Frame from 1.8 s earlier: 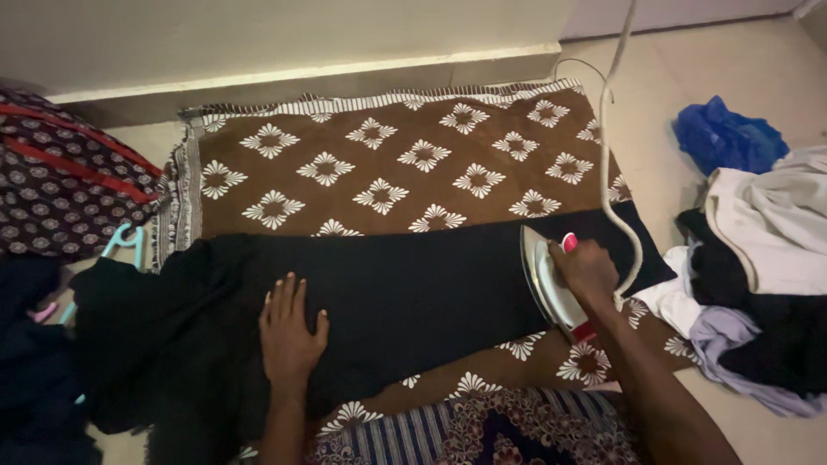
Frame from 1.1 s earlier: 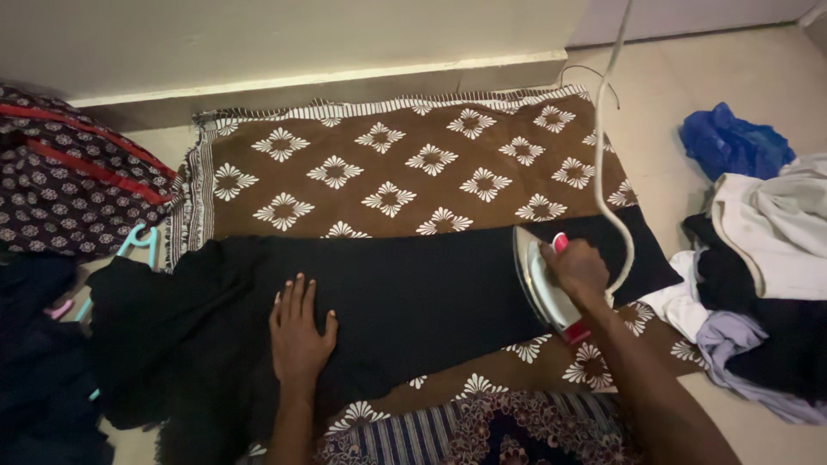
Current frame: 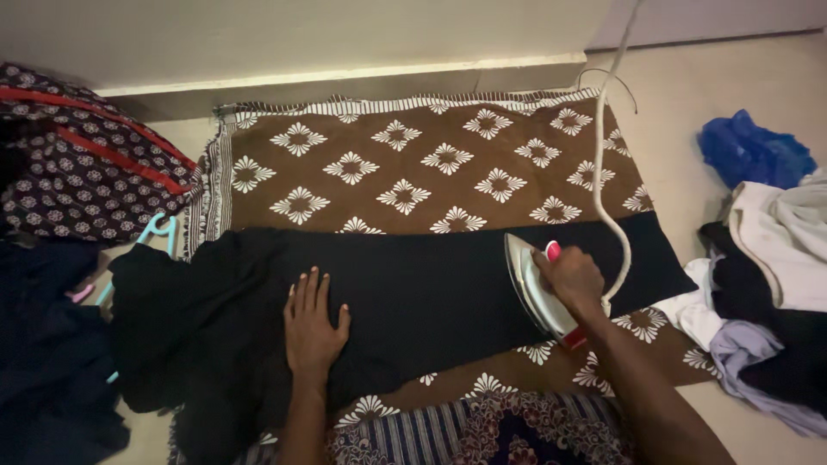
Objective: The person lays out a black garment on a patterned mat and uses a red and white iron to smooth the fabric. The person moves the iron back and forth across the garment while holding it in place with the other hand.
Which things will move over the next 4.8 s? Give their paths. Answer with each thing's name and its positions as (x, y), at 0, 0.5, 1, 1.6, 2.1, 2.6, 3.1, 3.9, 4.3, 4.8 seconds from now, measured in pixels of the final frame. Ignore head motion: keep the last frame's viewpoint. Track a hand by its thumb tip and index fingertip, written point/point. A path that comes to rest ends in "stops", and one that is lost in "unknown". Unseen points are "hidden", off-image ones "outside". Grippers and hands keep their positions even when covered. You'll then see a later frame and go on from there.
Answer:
red and white iron: (540, 289) (529, 274) (517, 295) (501, 273) (497, 298) (478, 279) (479, 300) (468, 294) (461, 298) (449, 296)
right hand: (533, 252)/(559, 266) (523, 236)/(549, 248) (513, 255)/(537, 268) (494, 234)/(518, 247) (487, 258)/(511, 272) (468, 244)/(491, 256) (469, 263)/(493, 279) (454, 263)/(480, 275) (448, 264)/(473, 278) (434, 262)/(458, 275)

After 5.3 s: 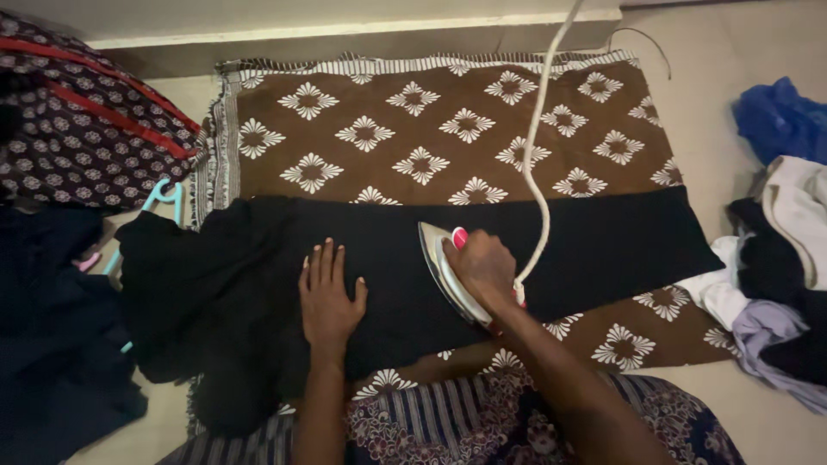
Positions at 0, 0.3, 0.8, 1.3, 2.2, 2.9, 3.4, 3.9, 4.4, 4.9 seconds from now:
red and white iron: (456, 274) (444, 263) (450, 293) (419, 264) (399, 274) (406, 294) (437, 311) (415, 291) (372, 263) (338, 248)
left hand: (359, 279)/(338, 246) (358, 280)/(337, 246) (359, 279)/(339, 246) (358, 280)/(336, 246) (350, 281)/(322, 243) (357, 302)/(318, 261) (336, 324)/(288, 298) stops
right hand: (442, 242)/(466, 257) (428, 229)/(452, 241) (428, 266)/(453, 279) (396, 234)/(421, 244) (372, 249)/(398, 257) (377, 271)/(404, 270) (406, 298)/(437, 287) (384, 280)/(418, 271) (339, 249)/(373, 244) (302, 225)/(334, 223)

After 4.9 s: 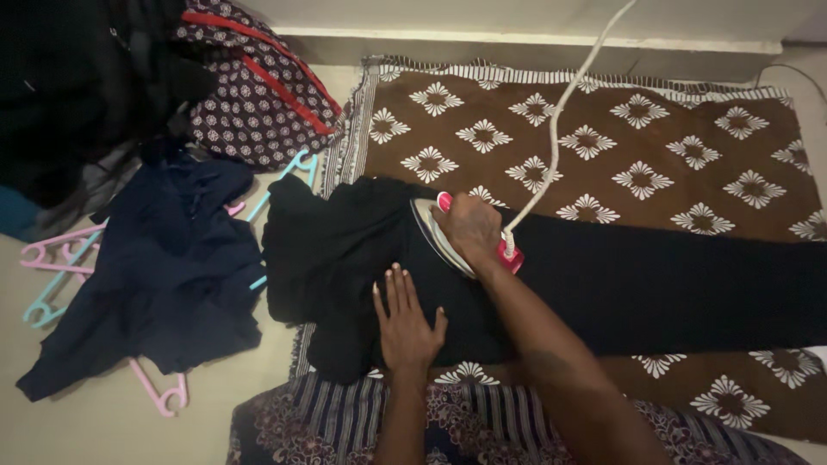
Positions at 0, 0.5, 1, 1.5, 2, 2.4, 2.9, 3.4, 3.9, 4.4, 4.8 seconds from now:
red and white iron: (457, 238) (487, 260) (513, 273) (476, 236) (467, 227) (513, 254) (553, 268) (511, 235) (496, 227) (569, 252) (651, 267)
right hand: (431, 210)/(457, 214) (460, 239)/(489, 242) (489, 253)/(520, 254) (450, 214)/(478, 213) (440, 205)/(468, 202) (486, 235)/(515, 234) (528, 247)/(557, 241) (486, 222)/(517, 220) (468, 210)/(500, 203) (544, 235)/(577, 230) (627, 254)/(667, 256)

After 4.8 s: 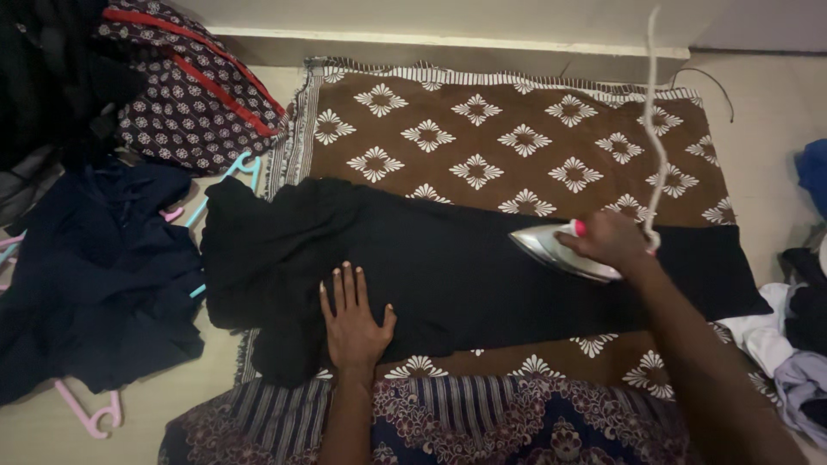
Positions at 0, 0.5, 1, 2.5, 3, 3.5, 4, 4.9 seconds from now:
red and white iron: (578, 251) (591, 255) (505, 232) (552, 258) (488, 248) (412, 243) (416, 246) (571, 272)
right hand: (557, 240)/(591, 239) (571, 243)/(602, 242) (482, 219)/(512, 218) (529, 249)/(564, 247) (464, 244)/(494, 237) (383, 239)/(409, 229) (388, 244)/(417, 234) (549, 251)/(579, 262)

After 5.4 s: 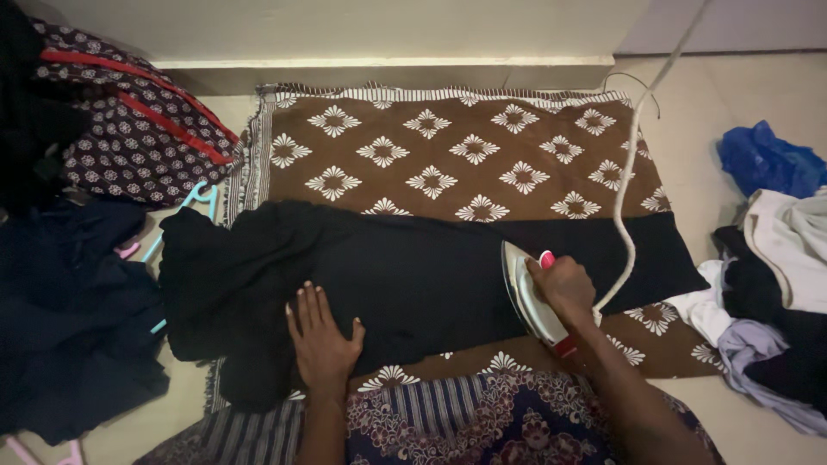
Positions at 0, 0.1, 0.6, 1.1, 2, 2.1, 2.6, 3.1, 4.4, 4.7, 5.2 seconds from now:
red and white iron: (536, 296) (534, 294) (517, 264) (532, 281) (548, 279) (549, 280) (559, 278) (570, 284) (597, 268) (605, 279) (613, 268)
right hand: (527, 259)/(553, 275) (527, 258)/(552, 274) (510, 227)/(535, 239) (527, 242)/(551, 256) (545, 240)/(570, 255) (546, 242)/(571, 257) (556, 238)/(582, 253) (566, 245)/(590, 261) (595, 229)/(624, 244) (602, 240)/(628, 258) (611, 231)/(639, 245)

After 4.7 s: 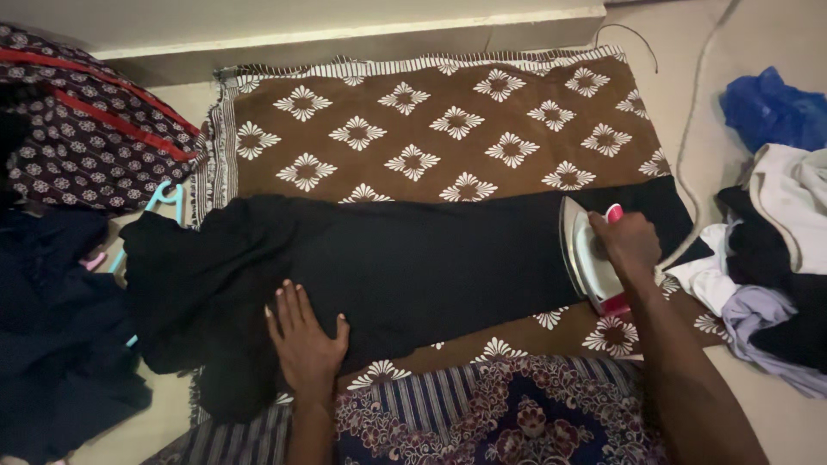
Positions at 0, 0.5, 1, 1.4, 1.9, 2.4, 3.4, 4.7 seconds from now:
red and white iron: (593, 256) (602, 243) (622, 256) (640, 245) (647, 248) (641, 256) (652, 241) (583, 255)
left hand: (338, 314)/(294, 285) (339, 315)/(296, 286) (366, 305)/(334, 279) (446, 323)/(437, 283) (446, 322)/(434, 276) (486, 290)/(468, 248) (511, 291)/(515, 255) (447, 290)/(417, 251)
right hand: (589, 215)/(616, 232) (598, 205)/(628, 217) (620, 215)/(648, 229) (637, 202)/(666, 217) (646, 202)/(677, 219) (645, 210)/(673, 226) (669, 189)/(693, 209) (580, 209)/(605, 222)

